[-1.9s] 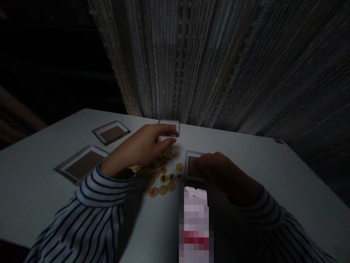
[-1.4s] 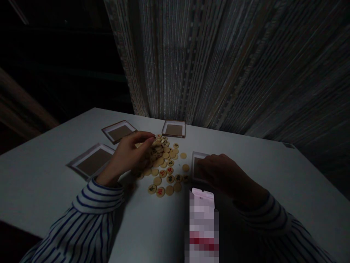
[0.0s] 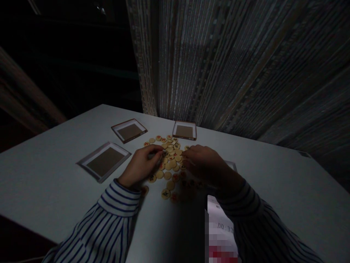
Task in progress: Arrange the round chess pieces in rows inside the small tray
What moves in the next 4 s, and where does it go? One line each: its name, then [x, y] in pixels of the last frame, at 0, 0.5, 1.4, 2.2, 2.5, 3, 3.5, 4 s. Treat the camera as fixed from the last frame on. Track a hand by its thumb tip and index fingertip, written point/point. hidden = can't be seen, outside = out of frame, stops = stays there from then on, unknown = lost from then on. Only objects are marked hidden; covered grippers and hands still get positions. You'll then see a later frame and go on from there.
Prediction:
left hand: [163, 151]/[164, 150] [164, 152]/[165, 152] [164, 153]/[166, 152] [165, 153]/[166, 152] [168, 153]/[168, 152] [172, 155]/[170, 152] stops
right hand: [186, 160]/[185, 159] [176, 169]/[172, 163] [176, 167]/[174, 167] [179, 163]/[173, 160] [178, 163]/[173, 159] [176, 160]/[173, 158] [176, 162]/[172, 159] [181, 163]/[180, 165]

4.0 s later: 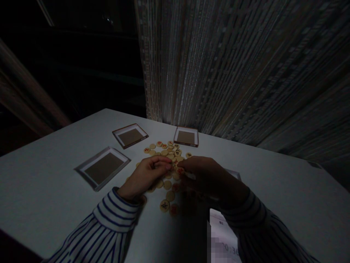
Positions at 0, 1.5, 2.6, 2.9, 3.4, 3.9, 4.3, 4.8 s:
round wooden chess piece with red character: [180, 172] hidden hidden [243, 205] stops
round wooden chess piece with black character: [165, 206] [165, 206] [165, 206] [165, 206] [165, 206] [165, 206] [164, 207] [162, 198]
left hand: [173, 166]/[171, 162] [174, 168]/[172, 165] [173, 170]/[172, 166] [173, 170]/[172, 166] [172, 176]/[171, 174] [164, 212]/[169, 200] [164, 213]/[167, 201] [160, 205]/[164, 195]
right hand: [182, 173]/[181, 175] [189, 181]/[181, 179] [206, 165]/[203, 169] [221, 163]/[214, 165] [209, 171]/[203, 173] [199, 181]/[196, 181] [193, 186]/[191, 187] [191, 188]/[189, 189]

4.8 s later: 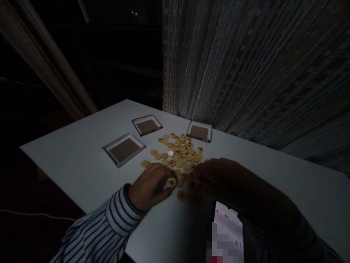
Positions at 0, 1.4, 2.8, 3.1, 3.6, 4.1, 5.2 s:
round wooden chess piece with black character: [172, 183] [205, 170] [250, 169] [247, 172] [248, 169] [248, 169] hidden
left hand: [170, 188]/[174, 180] [209, 182]/[204, 164] [256, 171]/[253, 166] [252, 170]/[249, 168] [247, 173]/[251, 167] [245, 171]/[246, 169] [228, 166]/[227, 168]
right hand: [200, 178]/[198, 179] [232, 185]/[222, 180] [268, 176]/[255, 168] [259, 178]/[248, 172] [249, 176]/[247, 173] [251, 176]/[247, 171] [256, 191]/[249, 194]

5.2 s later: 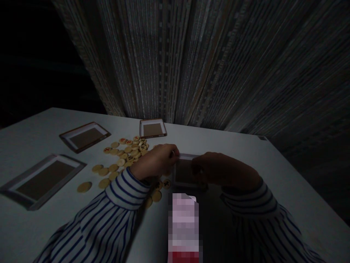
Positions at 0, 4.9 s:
left hand: [177, 158]/[177, 159] [194, 180]/[201, 182]

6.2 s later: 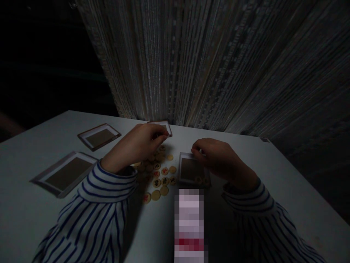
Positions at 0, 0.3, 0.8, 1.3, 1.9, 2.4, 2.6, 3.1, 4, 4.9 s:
left hand: [167, 137]/[168, 139] [165, 136]/[165, 138] [139, 146]/[139, 144] [125, 150]/[125, 149] [126, 152]/[129, 153] [132, 155]/[136, 155] stops
right hand: [195, 149]/[195, 151] [195, 149]/[192, 147] [191, 148]/[187, 142] [185, 152]/[183, 146] [182, 152]/[180, 146] [164, 157]/[161, 153] [161, 160]/[160, 157] [157, 160]/[158, 159] [160, 157]/[152, 151] [159, 158]/[155, 151]

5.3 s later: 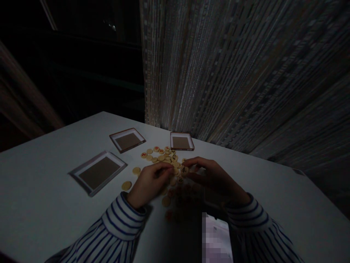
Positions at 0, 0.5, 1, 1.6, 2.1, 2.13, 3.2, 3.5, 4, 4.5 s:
round wooden chess piece with black character: [185, 170] [181, 173] [180, 174] [178, 179] [178, 177] [178, 177] [183, 176] [186, 179] [194, 188] [201, 191]
left hand: [172, 169]/[174, 169] [179, 176]/[177, 168] [182, 179]/[179, 170] [184, 179]/[179, 176] [182, 174]/[178, 175] [182, 174]/[178, 175] [183, 176]/[181, 171] [186, 180]/[183, 175] [197, 192]/[193, 184] [203, 194]/[198, 187]
right hand: [188, 175]/[183, 167] [186, 179]/[180, 169] [185, 179]/[181, 172] [185, 181]/[179, 180] [186, 181]/[181, 178] [186, 181]/[181, 178] [187, 179]/[180, 173] [192, 183]/[185, 177] [199, 196]/[194, 189] [205, 199]/[200, 193]

